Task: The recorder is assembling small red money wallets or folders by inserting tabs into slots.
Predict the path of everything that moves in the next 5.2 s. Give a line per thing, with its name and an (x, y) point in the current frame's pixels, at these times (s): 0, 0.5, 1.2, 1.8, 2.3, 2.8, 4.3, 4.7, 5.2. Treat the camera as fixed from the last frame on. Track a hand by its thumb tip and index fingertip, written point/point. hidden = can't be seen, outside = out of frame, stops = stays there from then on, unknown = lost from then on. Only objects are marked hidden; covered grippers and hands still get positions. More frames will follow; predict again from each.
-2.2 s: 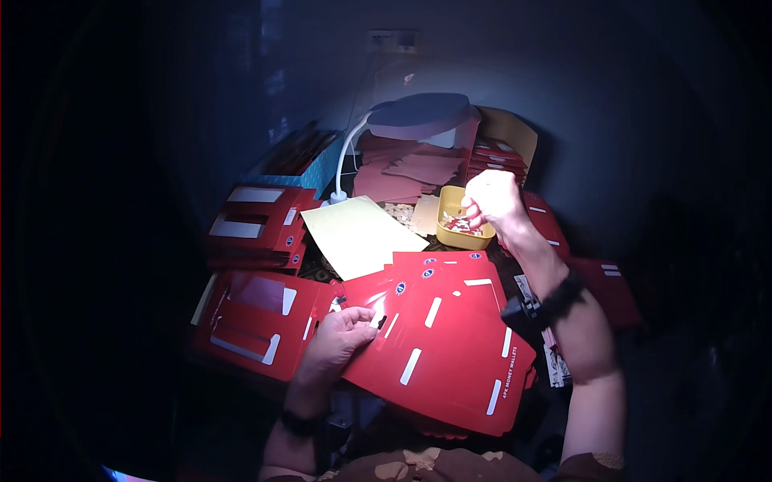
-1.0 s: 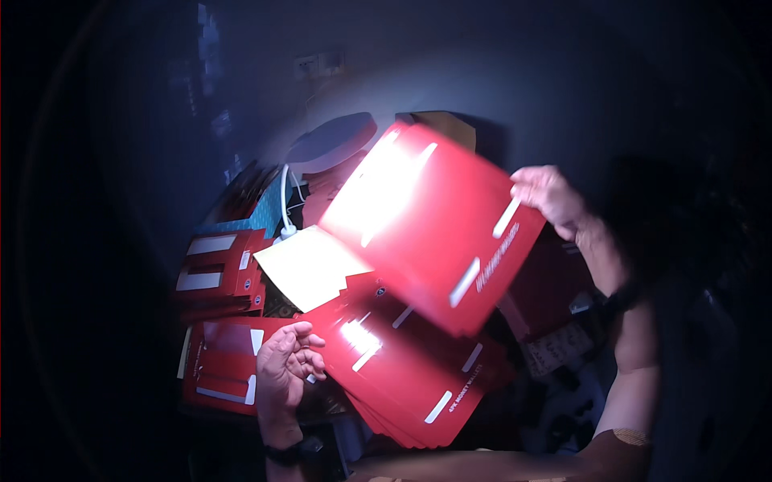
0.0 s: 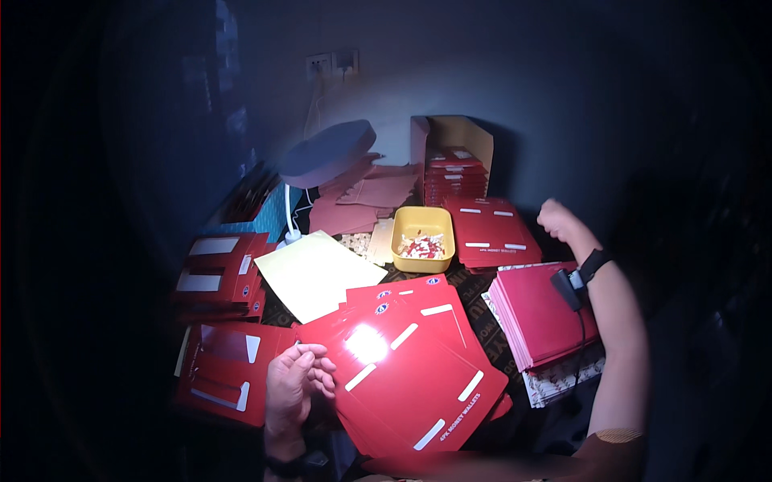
bunch of red money wallet sheets: (413, 377) (413, 377) (406, 381) (407, 383) (421, 374) (422, 379) (438, 390) (439, 392) (424, 395)
left hand: (307, 352)/(321, 351) (293, 351)/(295, 342) (323, 371)/(310, 364) (327, 368)/(337, 367) (339, 373)/(344, 373) (347, 387)/(357, 386) (364, 389)/(365, 391) (367, 390)/(366, 393) (357, 384)/(369, 380)
right hand: (543, 216)/(541, 215) (461, 373)/(457, 331) (429, 424)/(427, 381) (443, 427)/(430, 399) (408, 418)/(392, 397) (401, 411)/(383, 390) (378, 380)/(385, 379) (377, 396)/(383, 394) (414, 354)/(406, 349)

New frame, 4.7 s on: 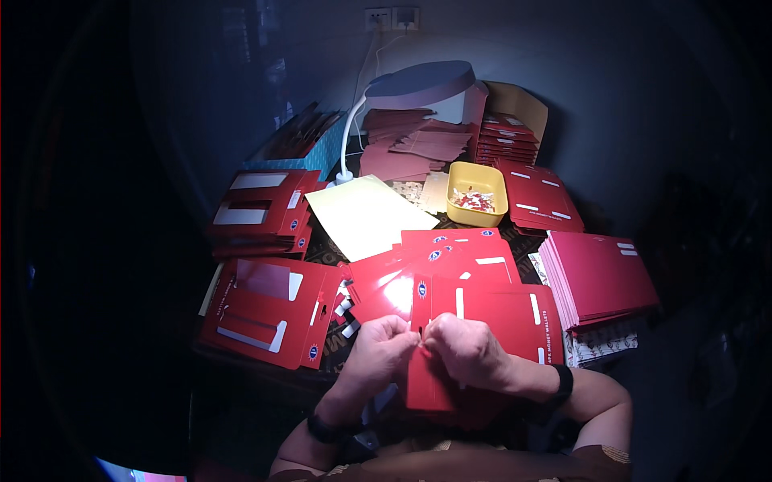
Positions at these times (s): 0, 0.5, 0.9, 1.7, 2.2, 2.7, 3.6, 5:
bunch of red money wallet sheets: (485, 346) (469, 348) (471, 356) (465, 351) (466, 353) (466, 353) (465, 355) (470, 349)
left hand: (417, 337)/(415, 340) (409, 329)/(419, 326) (401, 308)/(401, 305) (391, 300)/(376, 290) (392, 292)/(397, 297) (396, 286)/(403, 298) (401, 285)/(407, 298) (418, 340)/(390, 298)
right hand: (429, 343)/(436, 341) (470, 302)/(463, 296) (448, 290)/(439, 288) (429, 283)/(420, 286) (418, 295)/(418, 289) (409, 301)/(416, 289) (411, 300)/(411, 294) (435, 261)/(439, 265)

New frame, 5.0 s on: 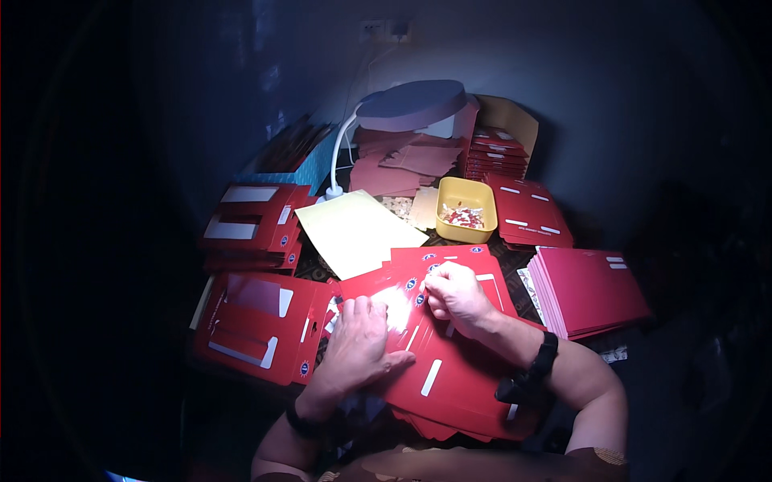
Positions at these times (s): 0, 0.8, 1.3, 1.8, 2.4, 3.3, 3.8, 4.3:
bunch of red money wallet sheets: (461, 364) (451, 348) (450, 351) (452, 357) (444, 332) (449, 303) (512, 297) (581, 161)
left hand: (410, 355)/(382, 313) (385, 355)/(356, 317) (351, 327)/(347, 325) (367, 352)/(362, 352) (351, 337)/(357, 328) (343, 322)/(342, 309) (357, 326)/(354, 304) (356, 321)/(367, 320)
right hand: (427, 278)/(430, 281) (490, 171)/(492, 176) (496, 180)/(496, 187) (484, 367)/(500, 317) (517, 341)/(554, 286) (532, 336)/(535, 325) (601, 315)/(590, 294) (622, 173)/(623, 171)

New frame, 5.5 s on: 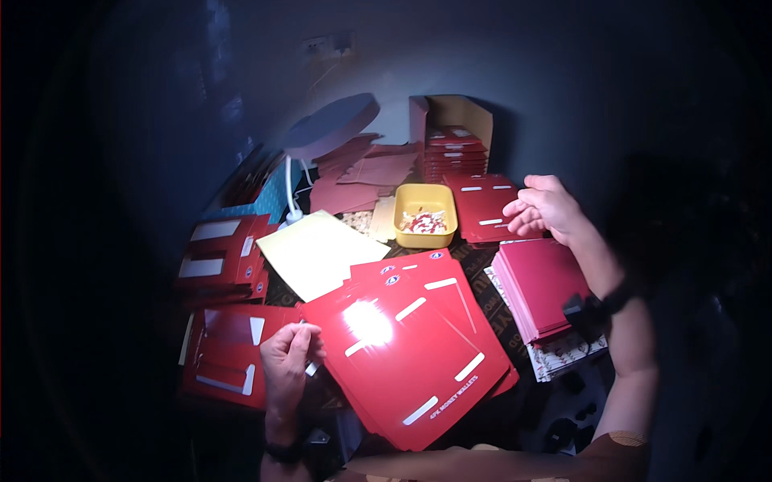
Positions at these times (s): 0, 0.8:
left hand: (303, 330)/(318, 334) (317, 340)/(311, 324)
right hand: (521, 193)/(513, 197) (444, 377)/(446, 341)

